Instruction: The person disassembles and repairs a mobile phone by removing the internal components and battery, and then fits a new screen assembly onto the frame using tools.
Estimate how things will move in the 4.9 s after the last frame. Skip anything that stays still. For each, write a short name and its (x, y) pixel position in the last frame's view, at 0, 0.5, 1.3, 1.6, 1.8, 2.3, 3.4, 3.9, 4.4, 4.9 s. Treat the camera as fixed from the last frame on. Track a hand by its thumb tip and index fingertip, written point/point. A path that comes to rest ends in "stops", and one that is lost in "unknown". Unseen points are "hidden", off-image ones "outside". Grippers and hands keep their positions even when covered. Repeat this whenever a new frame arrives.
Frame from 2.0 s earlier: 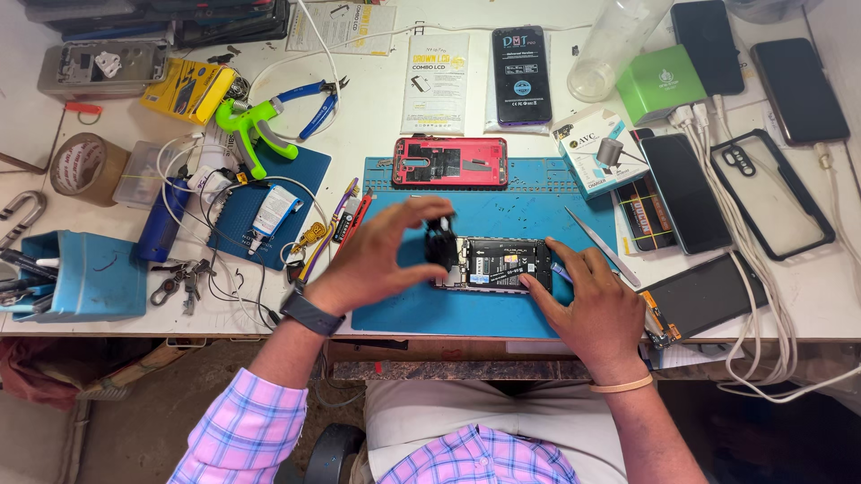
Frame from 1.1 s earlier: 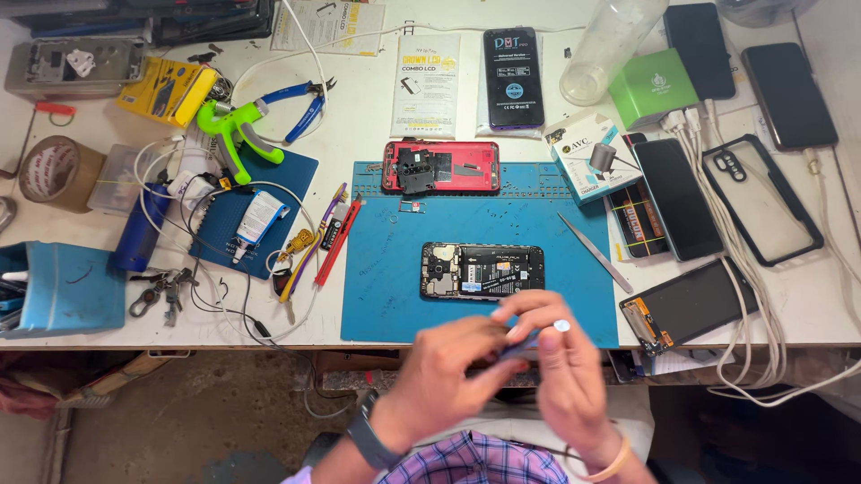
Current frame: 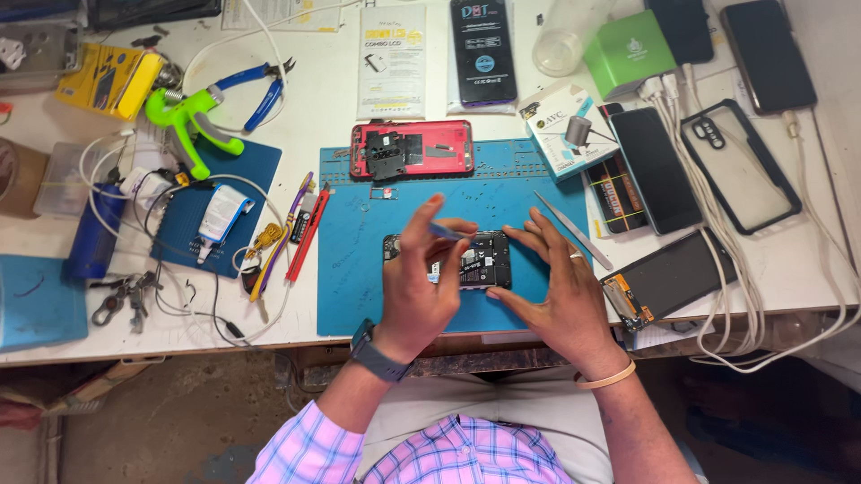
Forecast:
blue precision screwdriver: (447, 233) (482, 216) hidden hidden hidden hidden hidden hidden hidden (421, 229)
left hand: (462, 245)/(435, 196) (489, 230)/(478, 185) (517, 237)/(522, 222) (514, 228)/(510, 224) (519, 225)/(515, 220) (513, 228)/(521, 218) (528, 238)/(543, 193) (531, 227)/(545, 182) (517, 231)/(523, 191) (448, 227)/(406, 189)
right hand: (487, 296)/(533, 210) (489, 301)/(537, 211) (491, 298)/(537, 218) (490, 301)/(527, 229) (489, 298)/(535, 222) (490, 302)/(525, 231) (487, 302)/(536, 221) (486, 304)/(535, 220) (486, 304)/(534, 220) (513, 247)/(515, 237)

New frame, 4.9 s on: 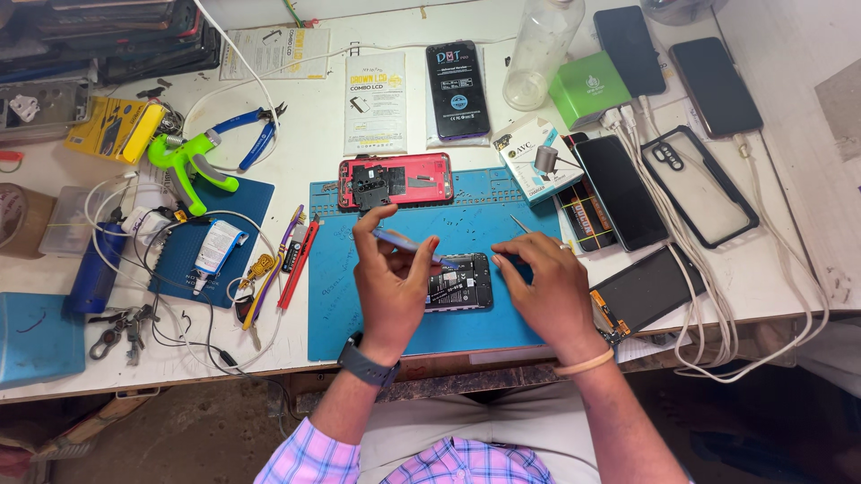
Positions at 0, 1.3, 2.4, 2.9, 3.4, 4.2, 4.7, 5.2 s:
blue precision screwdriver: (409, 246) (387, 267) (468, 252) hidden hidden hidden hidden hidden
left hand: (434, 244)/(394, 209) (412, 262)/(370, 232) (480, 264)/(468, 224) (487, 275)/(504, 240) (499, 262)/(499, 231) (493, 267)/(503, 231) (497, 255)/(496, 218) (490, 262)/(491, 226)
right hand: (497, 261)/(499, 252) (477, 220)/(488, 216) (478, 315)/(511, 228) (480, 314)/(511, 232) stops

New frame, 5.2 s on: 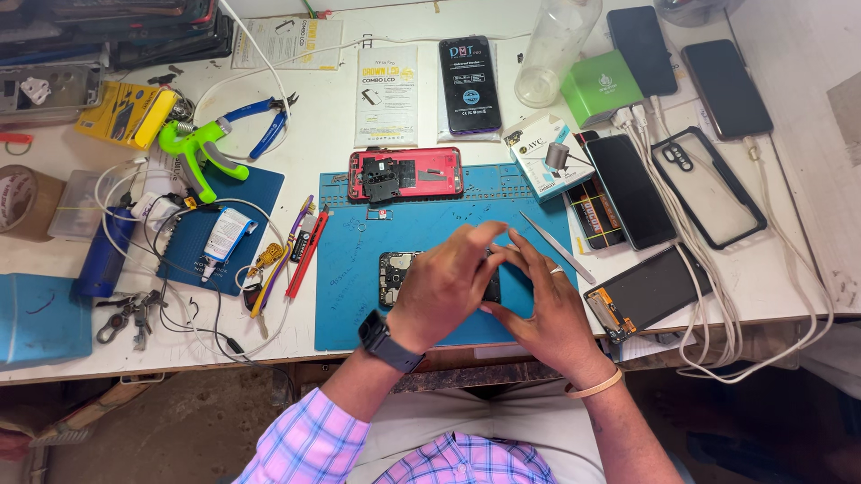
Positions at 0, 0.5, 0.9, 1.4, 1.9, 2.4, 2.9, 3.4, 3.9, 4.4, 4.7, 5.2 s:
blue precision screwdriver: hidden (430, 244) (392, 261) (380, 261) (404, 254) (453, 250) (440, 249) (426, 248) (413, 247) (372, 254) stops
left hand: (500, 259)/(503, 223) (463, 247)/(424, 209) (420, 260)/(374, 223) (406, 259)/(358, 225) (430, 258)/(375, 210) (475, 256)/(442, 205) (505, 252)/(510, 223) (495, 255)/(502, 214) (440, 246)/(396, 206) (399, 250)/(349, 217) stops
right hand: (485, 311)/(516, 232) (496, 291)/(501, 251) (488, 276)/(494, 271) (487, 278)/(496, 272) (496, 267)/(496, 260) (497, 274)/(498, 263) (499, 274)/(507, 265) (497, 273)/(503, 263) (488, 273)/(491, 263) (481, 268)/(488, 262) stops

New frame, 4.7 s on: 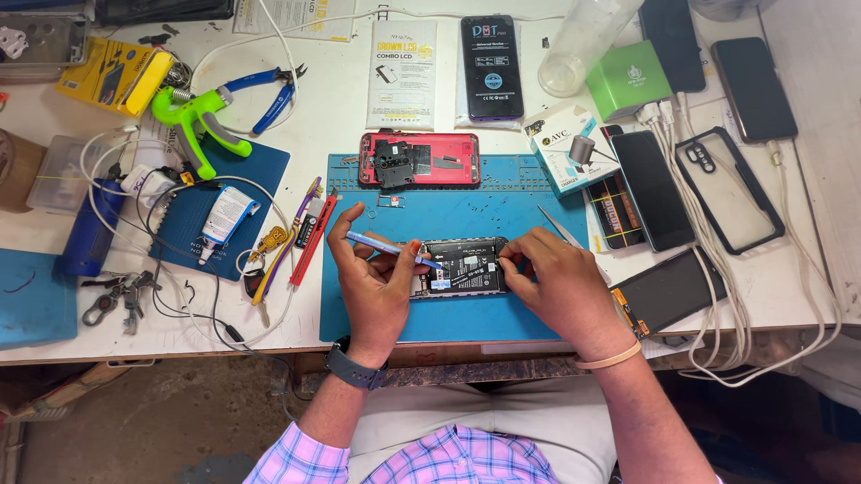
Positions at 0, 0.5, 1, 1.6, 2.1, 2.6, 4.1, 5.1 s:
blue precision screwdriver: (387, 249) (387, 251) (389, 249) (389, 247) (493, 247) (515, 245) (531, 241) hidden
left hand: (414, 246)/(364, 207) (416, 246)/(365, 206) (416, 247)/(364, 205) (416, 246)/(354, 201) (509, 254)/(494, 199) (521, 254)/(531, 206) (534, 249)/(555, 209) (539, 252)/(550, 212)
right hand: (505, 265)/(511, 260) (500, 264)/(512, 257) (491, 234)/(503, 226) (470, 217)/(470, 208) (514, 295)/(533, 287) (516, 299)/(535, 293) (527, 292)/(527, 278) (529, 287)/(528, 277)

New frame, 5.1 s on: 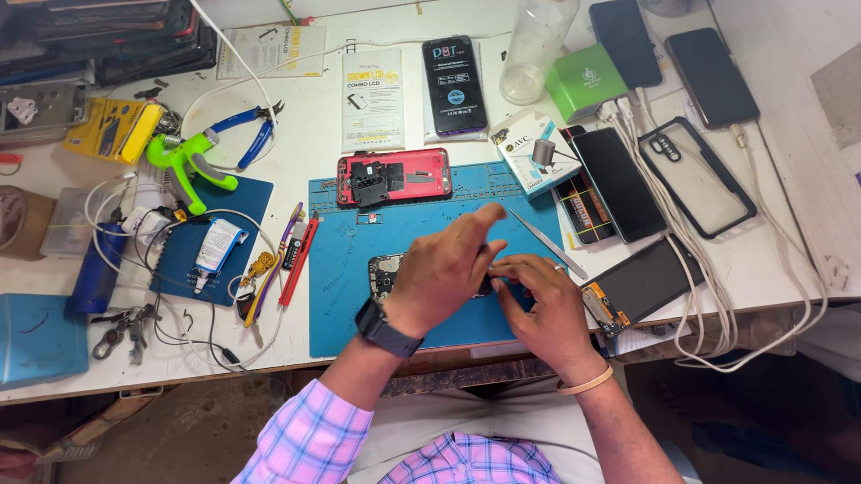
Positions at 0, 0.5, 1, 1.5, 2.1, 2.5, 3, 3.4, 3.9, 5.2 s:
blue precision screwdriver: hidden hidden (439, 236) (379, 261) (366, 274) (411, 277) (464, 276) hidden hidden hidden
left hand: (499, 248)/(501, 208) (496, 250)/(503, 210) (470, 239)/(434, 200) (410, 260)/(355, 223) (397, 276)/(328, 233) (444, 286)/(398, 243) (480, 285)/(465, 244) (488, 289)/(518, 258) (507, 281)/(509, 249) (497, 288)/(510, 247)
right hand: (499, 284)/(496, 274) (507, 275)/(498, 266) (502, 281)/(497, 266) (485, 254)/(480, 247) (449, 228)/(430, 211) (504, 293)/(485, 276) (516, 296)/(493, 280) (518, 295)/(506, 281) stops

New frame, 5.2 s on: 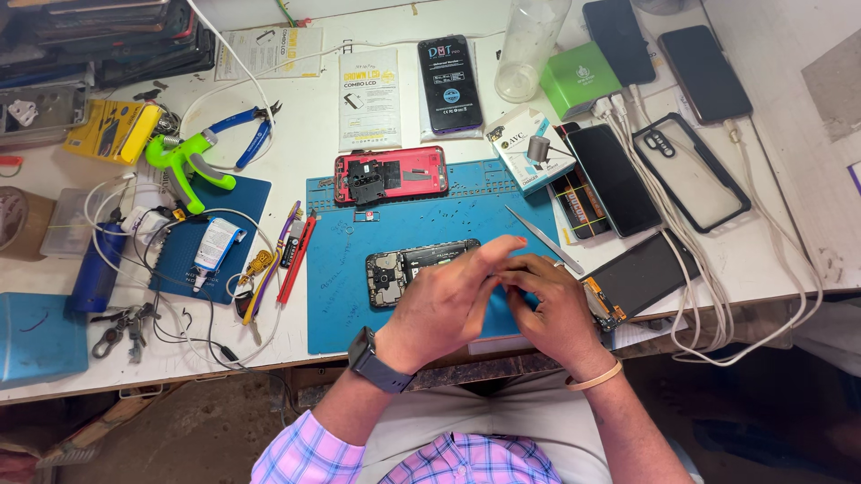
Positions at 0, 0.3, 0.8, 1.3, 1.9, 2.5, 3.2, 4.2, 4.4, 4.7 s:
blue precision screwdriver: hidden hidden hidden (420, 252) (336, 256) (321, 256) (294, 270) stops
left hand: (495, 281)/(507, 241) (499, 282)/(508, 242) (505, 272)/(500, 241) (451, 255)/(410, 218) (361, 259)/(293, 215) (338, 266)/(324, 241) (434, 301)/(420, 251) (421, 306)/(396, 237) stops
right hand: (512, 292)/(500, 280) (513, 293)/(502, 280) (513, 290)/(502, 280) (499, 289)/(489, 271) (453, 230)/(447, 222) (462, 216)/(451, 205) (485, 292)/(470, 233) (474, 248)/(478, 244) (467, 251)/(470, 249) (463, 252)/(460, 251)

